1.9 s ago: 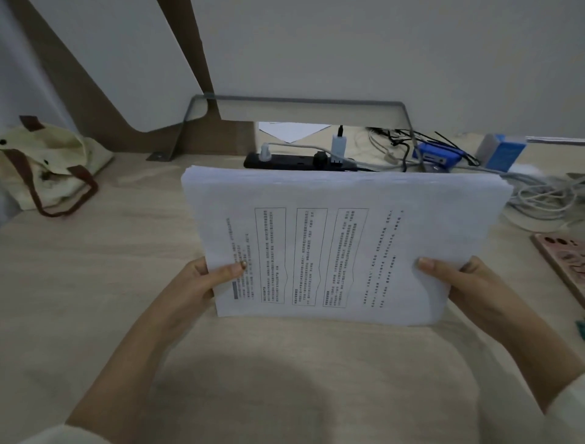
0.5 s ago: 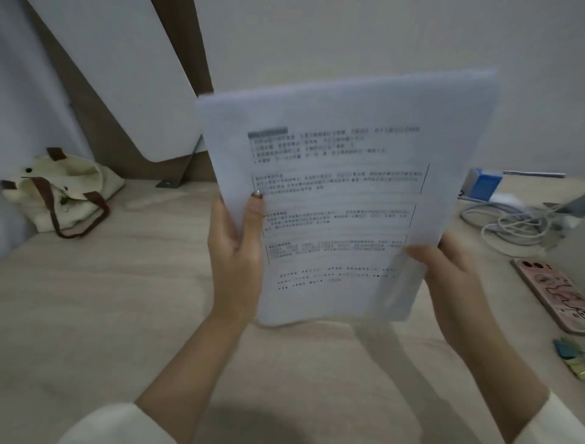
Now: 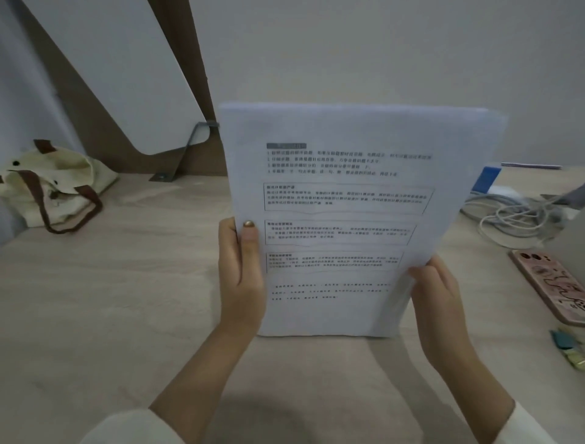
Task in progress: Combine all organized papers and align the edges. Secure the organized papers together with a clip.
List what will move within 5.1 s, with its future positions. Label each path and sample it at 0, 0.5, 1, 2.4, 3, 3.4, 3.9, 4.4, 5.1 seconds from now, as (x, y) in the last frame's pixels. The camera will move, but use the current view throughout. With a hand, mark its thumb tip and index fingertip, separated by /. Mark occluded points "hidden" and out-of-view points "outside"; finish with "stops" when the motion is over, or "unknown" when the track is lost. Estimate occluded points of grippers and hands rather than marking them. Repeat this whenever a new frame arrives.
stack of printed white papers: (346, 222) (367, 296) (379, 331) (322, 321) (322, 321) (322, 321) (322, 321) (324, 310) (322, 303)
yellow binder clip: hidden hidden hidden (420, 247) (322, 239) (303, 245) (293, 242) (292, 252) (293, 250)
left hand: (248, 225)/(261, 239) (310, 245)/(309, 262) (337, 273)/(328, 289) (263, 278)/(248, 277) (313, 240)/(325, 253) (295, 241)/(303, 252) (264, 232)/(261, 221) (271, 250)/(266, 237) (263, 237)/(260, 237)
right hand: (406, 267)/(390, 245) (446, 304)/(425, 283) (543, 343)/(555, 322) (428, 243)/(423, 233) (323, 227)/(304, 229) (299, 228)/(289, 237) (285, 229)/(289, 244) (285, 238)/(289, 251) (289, 235)/(291, 249)

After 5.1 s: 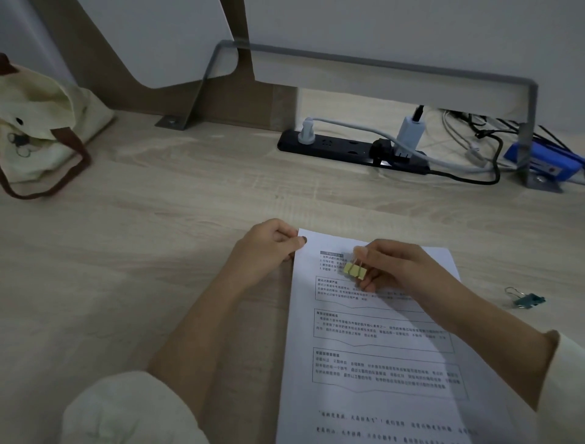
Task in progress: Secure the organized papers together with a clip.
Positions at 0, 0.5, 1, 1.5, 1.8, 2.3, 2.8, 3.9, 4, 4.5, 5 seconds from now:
stack of printed white papers: (384, 346) (383, 334) (382, 332) (384, 333) (381, 339) (375, 352) (375, 352) (375, 352) (375, 352) (376, 340) (380, 336)
yellow binder clip: (355, 271) (318, 224) (315, 232) (316, 234) (314, 242) stops
teal binder clip: (528, 300) hidden hidden hidden hidden (522, 303) (512, 277) (412, 276) (414, 257) (391, 242) (374, 240)
left hand: (307, 238)/(303, 237) (306, 236)/(302, 236) (306, 235)/(303, 235) (304, 234)/(300, 234) (301, 234)/(296, 222) (411, 312)/(390, 255) (396, 303)/(392, 266) (414, 279)/(403, 240) (391, 257)/(386, 228) (369, 260)/(353, 252) (364, 245)/(364, 248)
right hand: (353, 250)/(351, 269) (315, 209)/(314, 219) (310, 215)/(310, 227) (308, 215)/(319, 236) (384, 203)/(369, 212) (526, 296)/(532, 290) (510, 279)/(511, 295) (408, 256)/(399, 261) (415, 237)/(407, 243) (394, 222)/(387, 230) (372, 221)/(370, 228)

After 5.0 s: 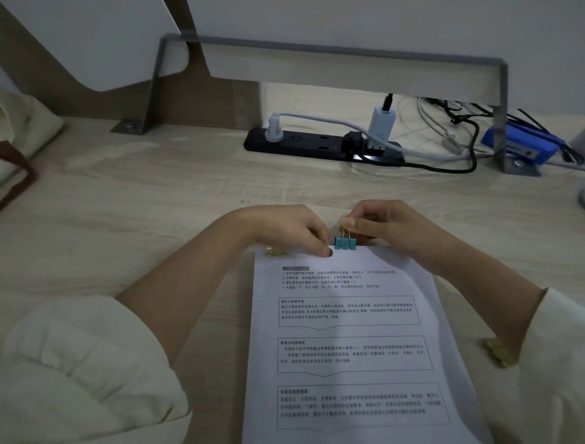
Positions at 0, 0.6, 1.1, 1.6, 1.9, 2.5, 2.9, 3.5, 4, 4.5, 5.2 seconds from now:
stack of printed white papers: (355, 346) (353, 354) (356, 378) (356, 378) (356, 378) (355, 365) (355, 362) (355, 363) (352, 358) (353, 349) (194, 273)
teal binder clip: (345, 243) (352, 260) stops
yellow binder clip: (500, 352) (500, 352) (504, 354) (487, 316) (470, 293) (432, 250) (419, 258) (422, 262) (421, 265) (415, 241) (415, 241)
left hand: (334, 250)/(334, 253) (330, 251)/(334, 249) (409, 281)/(413, 252) (490, 302)/(485, 294) (457, 285)/(469, 281) (399, 263)/(389, 251) (404, 271)/(389, 269) (405, 271)/(405, 270) (399, 267)/(398, 268) (395, 241)/(396, 242) (203, 307)/(193, 275)
right hand: (341, 223)/(340, 230) (355, 225)/(345, 232) (497, 333)/(503, 336) (494, 292)/(495, 307) (476, 268)/(456, 274) (433, 232)/(428, 240) (415, 237)/(413, 248) (417, 244)/(423, 254) (412, 249)/(425, 258) (448, 269)/(410, 286) (253, 289)/(257, 249)

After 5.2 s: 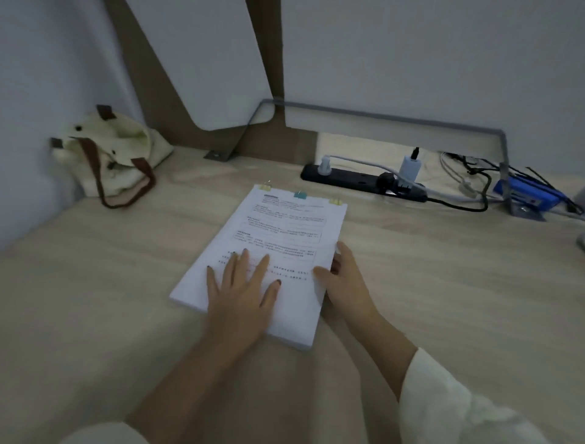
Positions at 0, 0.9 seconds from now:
stack of printed white papers: (274, 252) (195, 214)
left hand: (280, 275)/(265, 259) (191, 234)/(171, 211)
right hand: (314, 268)/(317, 242) (216, 226)/(229, 203)

